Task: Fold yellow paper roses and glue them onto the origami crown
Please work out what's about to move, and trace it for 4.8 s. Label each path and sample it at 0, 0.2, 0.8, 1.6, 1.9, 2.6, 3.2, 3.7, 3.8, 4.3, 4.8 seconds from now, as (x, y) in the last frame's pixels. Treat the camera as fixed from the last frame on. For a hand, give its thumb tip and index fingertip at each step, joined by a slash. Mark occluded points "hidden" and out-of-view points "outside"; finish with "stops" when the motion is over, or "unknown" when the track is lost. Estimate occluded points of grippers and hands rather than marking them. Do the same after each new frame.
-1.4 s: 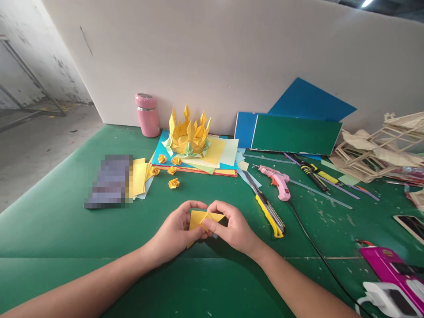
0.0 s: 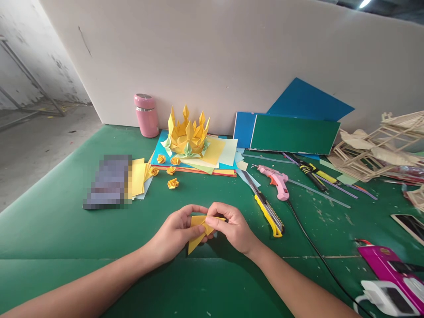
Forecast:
folded yellow paper triangle: (201, 226) (201, 225) (197, 210) stops
left hand: (214, 226)/(209, 215) (213, 225)/(208, 212) (201, 207)/(194, 209) (200, 203)/(187, 203) (197, 204)/(194, 206) (198, 206)/(195, 200) (198, 206)/(196, 204) (200, 208)/(198, 207) (201, 210)/(200, 208) (203, 215)/(201, 210) (204, 215)/(199, 208)
right hand: (204, 218)/(213, 227) (205, 215)/(212, 226) (214, 205)/(209, 209) (204, 226)/(211, 213) (198, 236)/(209, 221) (207, 217)/(212, 215) (207, 213)/(213, 216) (204, 217)/(205, 219) (204, 218)/(205, 220) (203, 220)/(206, 222) (205, 217)/(210, 222)

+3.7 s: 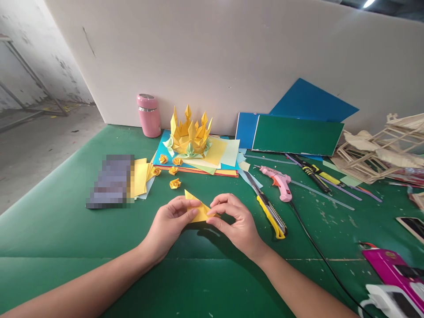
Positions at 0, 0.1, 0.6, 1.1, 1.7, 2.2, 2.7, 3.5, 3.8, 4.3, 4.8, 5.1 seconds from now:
left hand: (203, 209)/(201, 207) (204, 210)/(202, 208) (206, 215)/(204, 210) (207, 215)/(202, 208) (206, 219)/(205, 211) (205, 214)/(206, 213) (208, 214)/(204, 216) (209, 219)/(207, 214) (209, 220)/(206, 214) (208, 216)/(207, 212) (206, 211)/(194, 206) (206, 212)/(199, 203)
right hand: (207, 218)/(208, 219) (207, 218)/(208, 220) (206, 221)/(209, 222) (208, 218)/(213, 222) (206, 217)/(207, 221) (206, 219)/(207, 224) (206, 217)/(211, 224) (206, 218)/(213, 224) (205, 217)/(212, 224) (204, 221)/(214, 220) (206, 224)/(215, 212) (210, 217)/(214, 210)

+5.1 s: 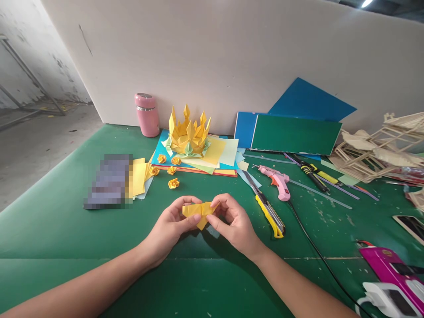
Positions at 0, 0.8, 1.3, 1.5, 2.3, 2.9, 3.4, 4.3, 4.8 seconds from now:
folded yellow paper triangle: (201, 213) (203, 221) (202, 222) (203, 222) (202, 218) (195, 215) (196, 208) stops
left hand: (204, 212)/(197, 203) (208, 222)/(203, 204) (206, 215)/(196, 207) (207, 216)/(196, 207) (207, 215)/(197, 209) (198, 206)/(185, 194) (203, 207)/(199, 211) (200, 216)/(203, 214) (202, 213)/(203, 214)
right hand: (208, 217)/(212, 210) (209, 216)/(208, 212) (209, 216)/(203, 221) (207, 217)/(205, 222) (208, 211)/(213, 209) (203, 221)/(203, 214) (204, 219)/(206, 223) (201, 221)/(202, 227) (203, 220)/(205, 227)

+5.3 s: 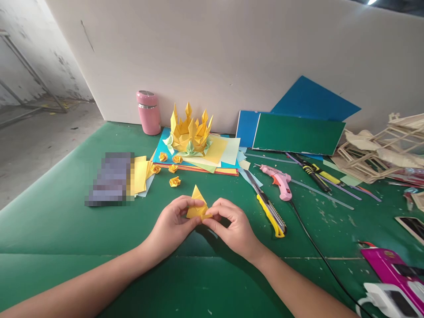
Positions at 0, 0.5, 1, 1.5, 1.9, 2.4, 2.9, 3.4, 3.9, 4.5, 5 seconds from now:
folded yellow paper triangle: (197, 208) (200, 208) (201, 210) (201, 211) (203, 216) (205, 217) (205, 217) (207, 207) (204, 211) (203, 215) (204, 218)
left hand: (204, 217)/(203, 208) (202, 219)/(207, 211) (201, 219)/(208, 211) (203, 216)/(210, 213) (208, 221)/(207, 216) (211, 216)/(204, 215) (207, 211)/(199, 211) (211, 214)/(191, 208) (211, 215)/(196, 206) (210, 214)/(200, 207) (207, 209)/(199, 204)
right hand: (205, 219)/(206, 223) (204, 217)/(210, 225) (204, 217)/(213, 225) (204, 214)/(212, 225) (203, 216)/(213, 220) (207, 214)/(220, 224) (207, 214)/(219, 223) (211, 208)/(220, 220) (207, 212)/(218, 223) (205, 215)/(215, 225) (205, 216)/(215, 225)

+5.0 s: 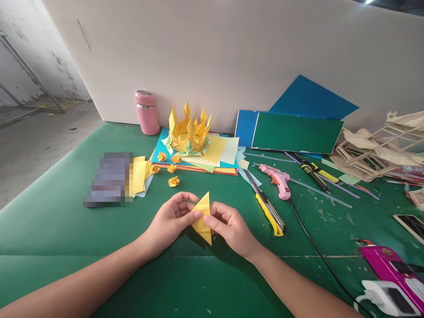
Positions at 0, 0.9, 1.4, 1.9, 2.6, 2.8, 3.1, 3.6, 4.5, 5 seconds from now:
folded yellow paper triangle: (203, 217) (201, 214) (201, 215) (200, 218) (203, 217) (203, 218) (202, 222) (202, 221) (198, 210) (196, 206)
left hand: (205, 209)/(197, 203) (202, 209)/(202, 208) (205, 214)/(205, 211) (202, 207)/(196, 203) (196, 212)/(201, 216) (194, 211)/(199, 218) (193, 212)/(197, 221) (207, 221)/(195, 221) (204, 211)/(194, 198) (200, 211)/(200, 209)
right hand: (203, 215)/(214, 224) (203, 214)/(210, 223) (204, 214)/(212, 224) (202, 217)/(213, 228) (205, 215)/(216, 225) (205, 215)/(216, 226) (205, 217)/(216, 228) (205, 217)/(219, 228) (205, 214)/(208, 228) (207, 211)/(200, 208)

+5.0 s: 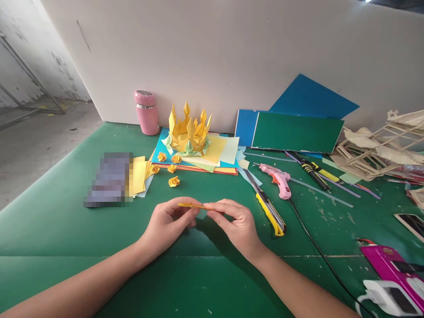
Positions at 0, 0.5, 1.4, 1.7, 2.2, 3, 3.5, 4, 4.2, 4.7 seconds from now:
folded yellow paper triangle: (197, 206) (199, 204) (198, 212) (199, 217) (196, 220) (196, 221) (194, 220) (196, 216) (196, 218) (196, 221)
left hand: (201, 212)/(200, 209) (201, 205)/(199, 201) (206, 209)/(199, 201) (207, 208)/(202, 214) (205, 207)/(203, 214) (204, 205)/(202, 214) (202, 203)/(202, 210) (204, 204)/(202, 209) (205, 206)/(203, 211) (208, 209)/(203, 211)
right hand: (208, 212)/(201, 208) (209, 211)/(203, 203) (215, 212)/(207, 210) (215, 212)/(209, 213) (213, 212)/(206, 216) (210, 214)/(201, 214) (210, 216)/(195, 209) (204, 214)/(207, 216) (205, 211)/(208, 219) (208, 211)/(210, 223)

